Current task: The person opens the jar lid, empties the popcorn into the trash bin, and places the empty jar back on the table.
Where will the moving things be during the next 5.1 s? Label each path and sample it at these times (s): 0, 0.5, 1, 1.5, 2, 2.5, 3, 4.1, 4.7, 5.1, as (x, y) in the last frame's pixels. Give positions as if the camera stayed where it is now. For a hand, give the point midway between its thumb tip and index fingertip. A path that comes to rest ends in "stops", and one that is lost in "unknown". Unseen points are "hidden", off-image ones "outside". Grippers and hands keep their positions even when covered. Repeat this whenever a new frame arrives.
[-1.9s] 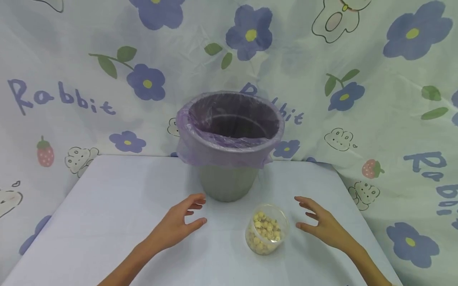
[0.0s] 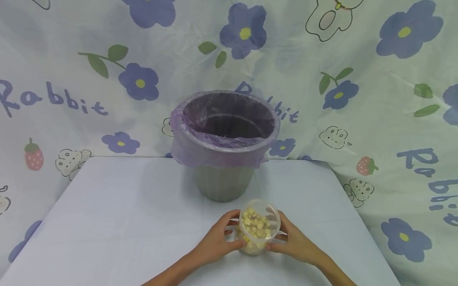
clear plastic jar: (257, 229) (255, 219) (252, 208) (249, 208) (250, 207) (248, 210) (247, 212) (248, 212) (245, 205) (250, 220)
clear round plastic lid: (260, 220) (259, 208) (254, 197) (250, 200) (251, 198) (250, 203) (249, 205) (250, 204) (248, 197) (253, 211)
yellow popcorn: (254, 229) (251, 220) (248, 209) (247, 210) (246, 208) (246, 212) (245, 215) (244, 215) (241, 208) (245, 222)
left hand: (237, 227) (236, 216) (235, 207) (236, 209) (238, 206) (237, 211) (237, 214) (236, 212) (236, 206) (237, 217)
right hand: (259, 228) (258, 217) (255, 208) (252, 209) (247, 200) (243, 205) (243, 204) (243, 202) (243, 199) (248, 206)

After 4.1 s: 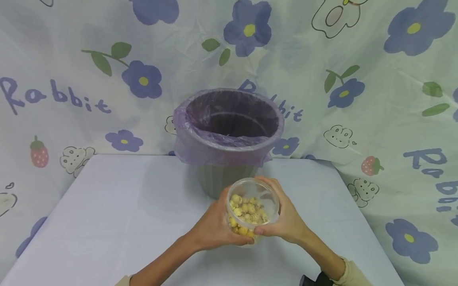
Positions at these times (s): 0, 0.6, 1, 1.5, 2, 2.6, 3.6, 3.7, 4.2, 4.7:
right hand: (246, 201) (247, 199) (252, 206) (250, 199) (251, 206) (251, 201) (252, 200) (251, 201) (258, 203) (252, 202)

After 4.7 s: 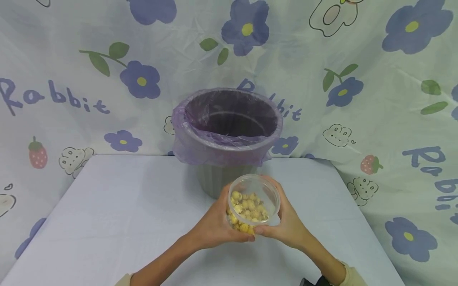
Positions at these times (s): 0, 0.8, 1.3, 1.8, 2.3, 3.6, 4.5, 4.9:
clear plastic jar: (251, 207) (252, 207) (253, 210) (255, 219) (254, 210) (253, 210) (254, 210) (255, 216)
clear round plastic lid: (254, 199) (255, 199) (256, 204) (259, 212) (258, 203) (256, 204) (257, 203) (259, 208)
yellow popcorn: (248, 211) (249, 211) (248, 215) (251, 223) (250, 214) (248, 215) (250, 214) (249, 220)
left hand: (240, 209) (241, 208) (241, 212) (243, 220) (243, 212) (241, 213) (243, 212) (243, 218)
right hand: (250, 202) (254, 202) (253, 203) (259, 209) (254, 205) (255, 203) (253, 204) (258, 204)

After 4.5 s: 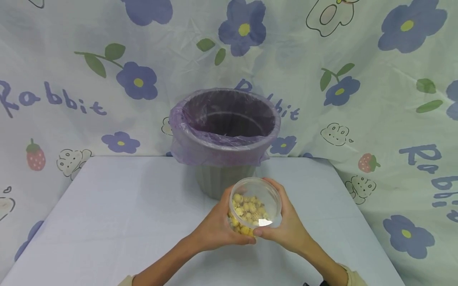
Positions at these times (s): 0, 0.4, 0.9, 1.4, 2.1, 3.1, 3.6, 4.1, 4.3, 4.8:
clear plastic jar: (253, 210) (254, 216) (238, 212) (224, 209) (221, 207) (215, 205) (211, 204) (205, 200) (196, 192) (166, 135)
clear round plastic lid: (255, 203) (257, 208) (279, 195) (292, 201) (291, 215) (294, 219) stops
yellow popcorn: (248, 214) (248, 220) (236, 216) (223, 213) (219, 211) (214, 208) (210, 208) (203, 204) (194, 197) (163, 140)
left hand: (241, 212) (241, 218) (228, 214) (214, 211) (210, 209) (204, 206) (201, 206) (194, 202) (185, 194) (153, 141)
right hand: (251, 204) (256, 204) (276, 194) (288, 197) (288, 215) (289, 171) (279, 126) (260, 114) (258, 115) unknown

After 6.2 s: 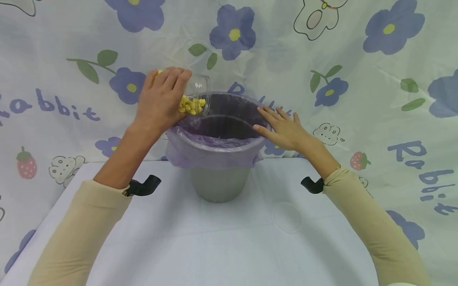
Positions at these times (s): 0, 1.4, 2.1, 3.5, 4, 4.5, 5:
clear plastic jar: (185, 94) (200, 104) (203, 107) (203, 108) (204, 109) stops
yellow popcorn: (191, 105) (201, 110) (202, 113) (204, 117) (207, 127) (214, 138) hidden
left hand: (177, 93) (190, 93) (190, 96) (190, 98) stops

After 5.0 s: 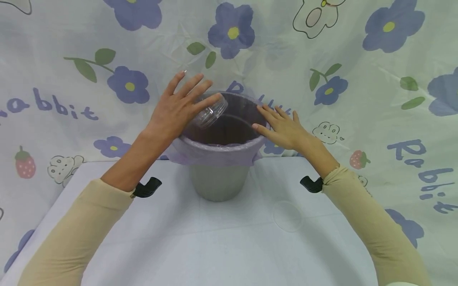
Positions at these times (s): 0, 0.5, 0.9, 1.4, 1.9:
clear plastic jar: (206, 106) (173, 86) (125, 123) (140, 193) (153, 229)
left hand: (192, 99) (156, 91) (117, 129) (128, 195) (142, 229)

